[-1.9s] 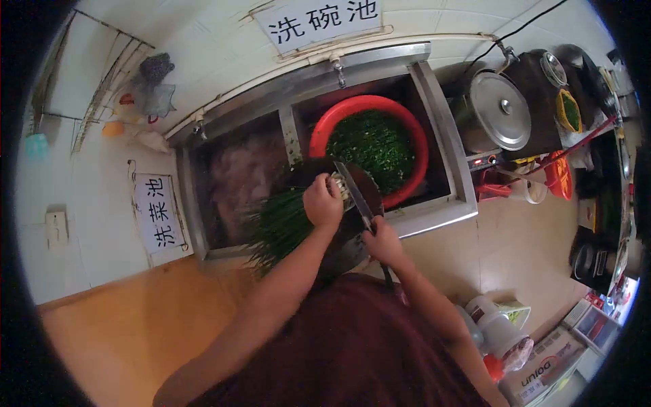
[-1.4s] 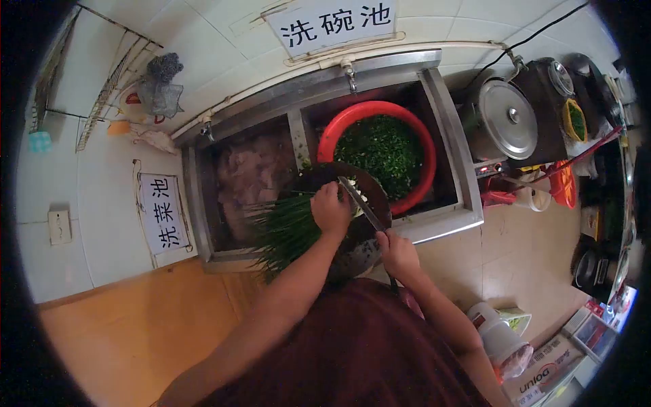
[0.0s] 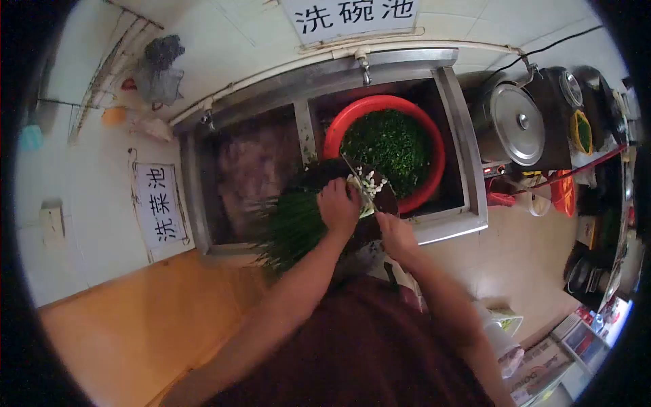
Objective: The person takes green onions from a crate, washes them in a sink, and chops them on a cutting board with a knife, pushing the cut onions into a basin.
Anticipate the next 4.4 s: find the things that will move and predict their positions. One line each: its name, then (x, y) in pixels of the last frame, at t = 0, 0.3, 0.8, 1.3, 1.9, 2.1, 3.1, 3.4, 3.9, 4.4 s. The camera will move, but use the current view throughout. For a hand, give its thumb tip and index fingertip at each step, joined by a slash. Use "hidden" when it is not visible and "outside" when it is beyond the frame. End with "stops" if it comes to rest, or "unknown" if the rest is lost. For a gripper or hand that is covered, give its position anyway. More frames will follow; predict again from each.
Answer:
kitchen knife: (363, 189) (366, 205) (370, 215) (370, 209) (367, 198) (369, 222) (372, 215) (372, 218) (357, 196) (367, 215)
left hand: (350, 186)/(344, 184) (351, 188)/(344, 186) (348, 187)/(342, 186) (346, 187)/(341, 188) (340, 189)/(336, 189) (340, 192)/(337, 190) (355, 215)/(341, 181) (355, 203)/(338, 179) (344, 191)/(339, 189) (342, 190)/(337, 189)
right hand: (378, 215)/(381, 224) (381, 231)/(384, 240) (386, 241)/(387, 247) (385, 236)/(385, 243) (381, 223)/(380, 233) (384, 249)/(385, 252) (386, 240)/(386, 252) (387, 243)/(387, 253) (371, 222)/(373, 230) (380, 237)/(383, 247)

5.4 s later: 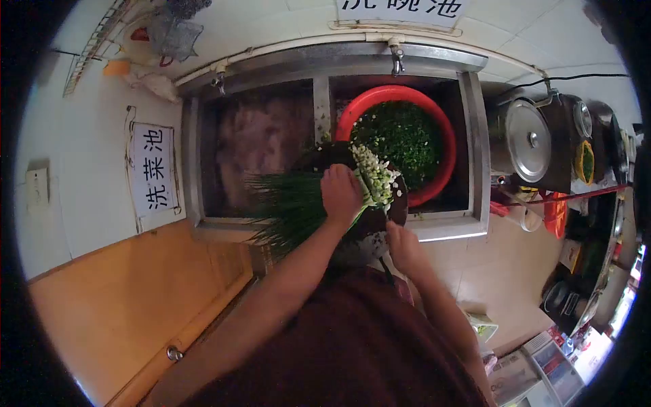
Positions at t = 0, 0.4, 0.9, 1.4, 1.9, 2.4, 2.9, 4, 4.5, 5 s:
kitchen knife: (377, 198) (380, 203) (352, 160) (370, 208) (371, 195) (359, 174) (345, 166) (399, 178) (403, 210) (381, 186)
left hand: (352, 177)/(348, 175) (350, 177)/(348, 175) (352, 177)/(348, 174) (350, 182)/(346, 178) (348, 180)/(344, 178) (346, 177)/(342, 177) (346, 177)/(341, 176) (344, 206)/(339, 176) (344, 202)/(339, 175) (340, 197)/(330, 172)
right hand: (388, 225)/(386, 234) (391, 231)/(387, 238) (368, 191)/(369, 201) (385, 235)/(383, 247) (384, 221)/(381, 237) (370, 202)/(370, 212) (356, 199)/(357, 202) (418, 205)/(417, 226) (421, 234)/(419, 244) (391, 213)/(397, 220)

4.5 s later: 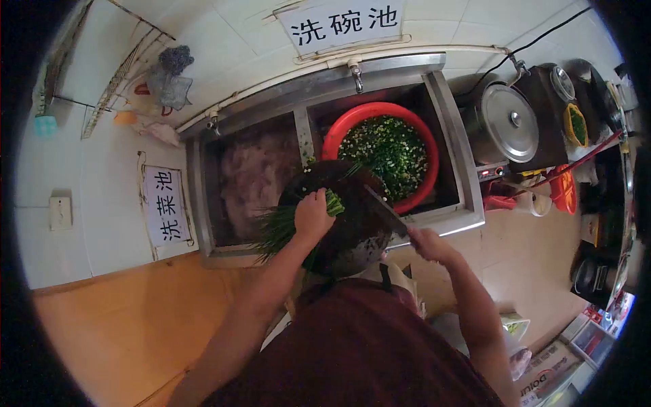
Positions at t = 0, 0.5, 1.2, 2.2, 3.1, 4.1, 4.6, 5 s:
kitchen knife: (389, 213) (363, 194) (367, 199) (389, 204) (386, 201) (369, 200) (370, 207) (352, 179)
bunch of green onions: (295, 221) (303, 212) (302, 221) (317, 211) (321, 209) (313, 219) stops
left hand: (332, 214)/(323, 190) (325, 208)/(313, 188) (330, 227)/(325, 201) (356, 218)/(334, 174) (358, 209)/(343, 184) (347, 189)/(337, 183) stops
right hand: (409, 232)/(411, 243) (374, 216)/(385, 223) (383, 224)/(388, 230) (400, 230)/(398, 246) (396, 226)/(395, 237) (382, 227)/(385, 231) (387, 228)/(391, 237) (368, 201)/(373, 213)

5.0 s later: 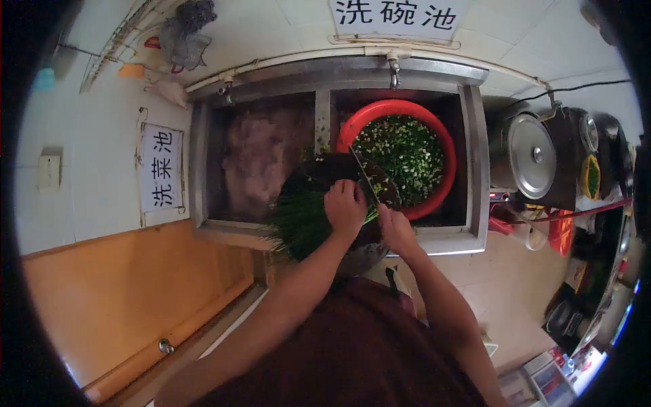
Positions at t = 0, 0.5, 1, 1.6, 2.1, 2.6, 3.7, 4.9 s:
kitchen knife: (367, 181) (361, 184) (362, 193) (372, 215) (351, 180) (357, 202) (383, 195) (368, 226)
bunch of green onions: (313, 215) (313, 217) (313, 215) (311, 217) (308, 219) (307, 217) (313, 224) (309, 230)
left hand: (355, 187)/(352, 186) (353, 189)/(350, 187) (352, 186)/(348, 186) (348, 191)/(345, 189) (349, 194)/(346, 190) (347, 192)/(343, 190) (353, 232)/(340, 179) (341, 198)/(339, 197)
right hand: (380, 209)/(381, 220) (376, 214)/(377, 225) (375, 222)/(376, 228) (388, 241)/(390, 259) (366, 210)/(370, 221) (371, 233)/(372, 238) (394, 226)/(390, 248) (383, 257)/(382, 262)

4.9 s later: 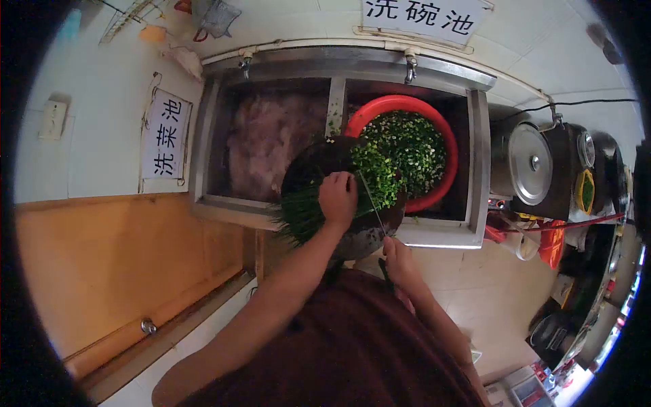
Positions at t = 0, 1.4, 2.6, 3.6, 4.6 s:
kitchen knife: (374, 209) (358, 187) (375, 201) (368, 197) (353, 167)
right hand: (388, 240)/(385, 246) (366, 213)/(370, 222) (391, 238)/(388, 243) (385, 227)/(384, 245) (363, 193)/(363, 212)

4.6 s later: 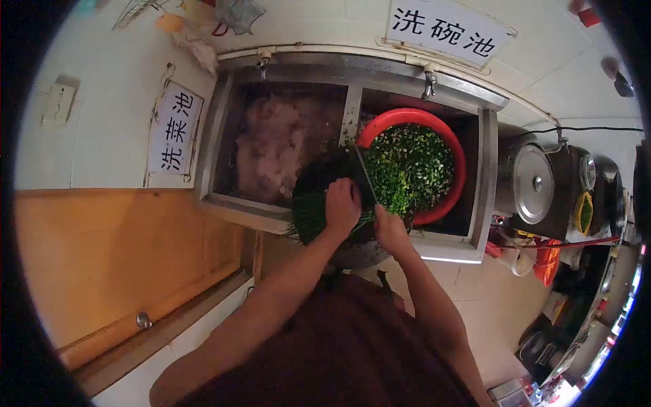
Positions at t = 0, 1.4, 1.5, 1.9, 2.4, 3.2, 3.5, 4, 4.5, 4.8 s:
kitchen knife: (367, 178) (391, 211) (391, 212) (386, 211) (368, 209) (370, 199) (361, 214) (364, 203) (352, 179) (361, 218)
left hand: (354, 188)/(352, 185) (348, 215)/(347, 184) (352, 218)/(349, 186) (354, 203)/(345, 185) (348, 195)/(344, 192) (348, 193)/(344, 190) (347, 194)/(344, 190) (343, 194)/(340, 191) stops
right hand: (376, 205)/(373, 224) (394, 245)/(386, 256) (395, 245)/(386, 255) (392, 246)/(386, 252) (378, 238)/(377, 248) (380, 233)/(378, 246) (371, 240)/(372, 248) (379, 234)/(379, 253) (364, 205)/(365, 227) (374, 240)/(374, 260)

